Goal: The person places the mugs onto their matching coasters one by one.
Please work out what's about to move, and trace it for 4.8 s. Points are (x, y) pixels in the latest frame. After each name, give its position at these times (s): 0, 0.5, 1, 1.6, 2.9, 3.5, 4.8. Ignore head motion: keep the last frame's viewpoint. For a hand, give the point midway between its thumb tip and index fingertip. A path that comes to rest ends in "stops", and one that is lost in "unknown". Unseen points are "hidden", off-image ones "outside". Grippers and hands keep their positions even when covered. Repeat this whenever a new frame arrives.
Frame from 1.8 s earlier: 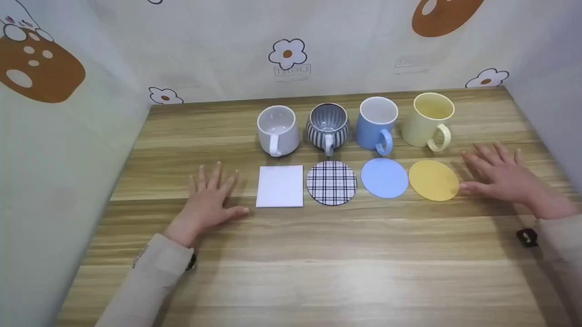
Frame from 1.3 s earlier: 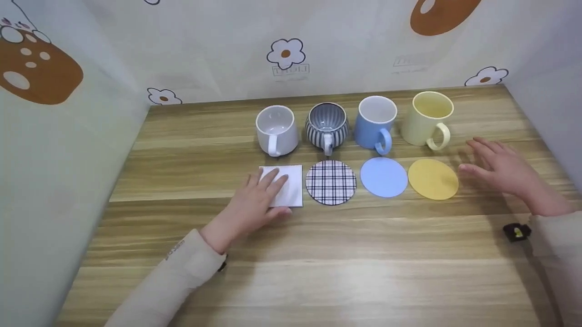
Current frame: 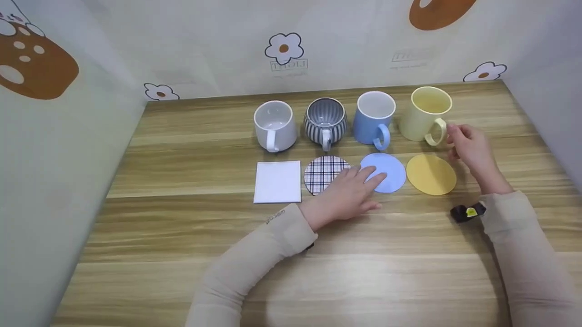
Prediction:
yellow mug: (426, 114) (426, 114) (426, 114) (425, 114) (425, 114) (425, 113) (442, 119)
left hand: (381, 192) (394, 195) (401, 195) (414, 204) (416, 205) unknown
right hand: (446, 132) (438, 134) (434, 136) (435, 137) (435, 133) (438, 131) (458, 140)

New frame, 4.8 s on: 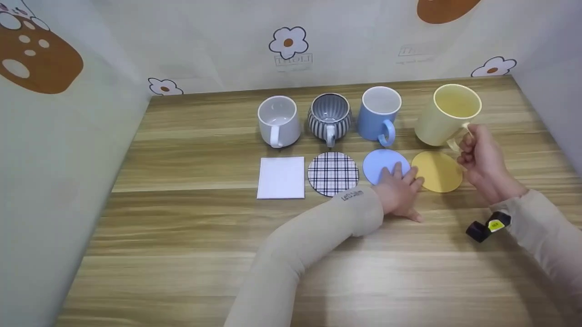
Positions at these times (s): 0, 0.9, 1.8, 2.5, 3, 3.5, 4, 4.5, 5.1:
yellow mug: (448, 115) (455, 136) (454, 150) stops
right hand: (465, 137) (477, 158) (476, 174) (473, 177) (474, 178) (470, 180) (480, 170) (469, 140) (401, 137)

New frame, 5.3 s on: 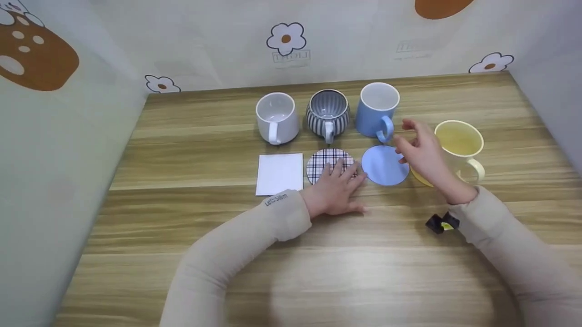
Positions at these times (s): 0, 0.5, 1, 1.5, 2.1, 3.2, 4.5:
blue mug: (376, 110) (376, 110) (376, 110) (377, 110) (376, 110) (385, 112) (390, 135)
right hand: (394, 132) (387, 132) (383, 129) (379, 132) (382, 130) (394, 133) (407, 156)

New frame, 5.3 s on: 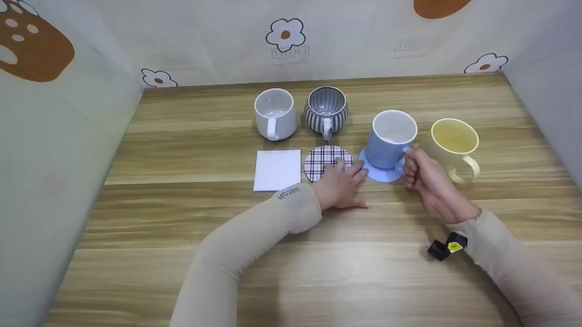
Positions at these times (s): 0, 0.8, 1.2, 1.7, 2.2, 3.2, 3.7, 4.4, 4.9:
left hand: (366, 189) (366, 189) (366, 189) (366, 188) (363, 185) (319, 133) (328, 132) stops
right hand: (409, 161) (409, 167) (410, 169) (405, 169) (408, 170) (351, 199) (347, 199) stops

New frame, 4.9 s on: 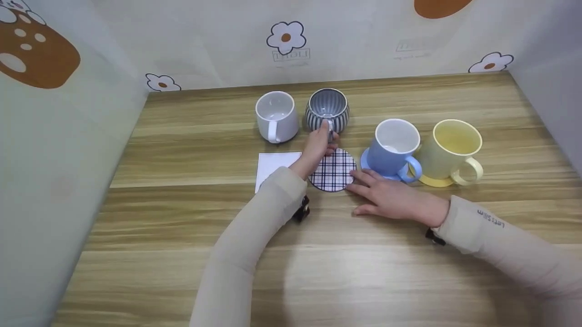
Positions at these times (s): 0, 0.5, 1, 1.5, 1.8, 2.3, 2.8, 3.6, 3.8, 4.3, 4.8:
gray striped mug: (327, 112) (326, 111) (322, 110) (320, 113) (324, 121) (328, 133) (332, 145) (331, 155) stops
left hand: (329, 132) (328, 131) (319, 129) (308, 135) (309, 144) (310, 156) (311, 166) (308, 174) (310, 174) (311, 176) (311, 181)

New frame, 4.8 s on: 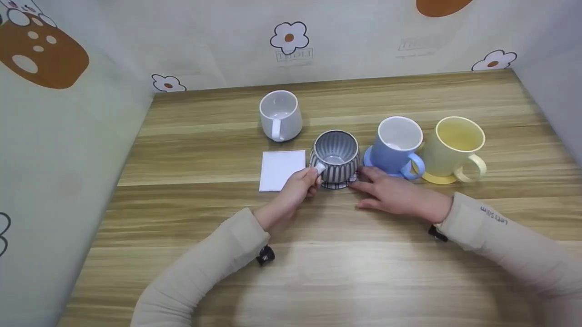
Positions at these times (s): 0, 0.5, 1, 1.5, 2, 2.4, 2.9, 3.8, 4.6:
left hand: (315, 178) (314, 181) (314, 182) (313, 178) (276, 146) (269, 137) (270, 137) (272, 139) (271, 133)
right hand: (350, 199) (349, 199) (350, 199) (349, 201) (328, 230) (298, 229) (277, 219) (273, 207) (274, 208)

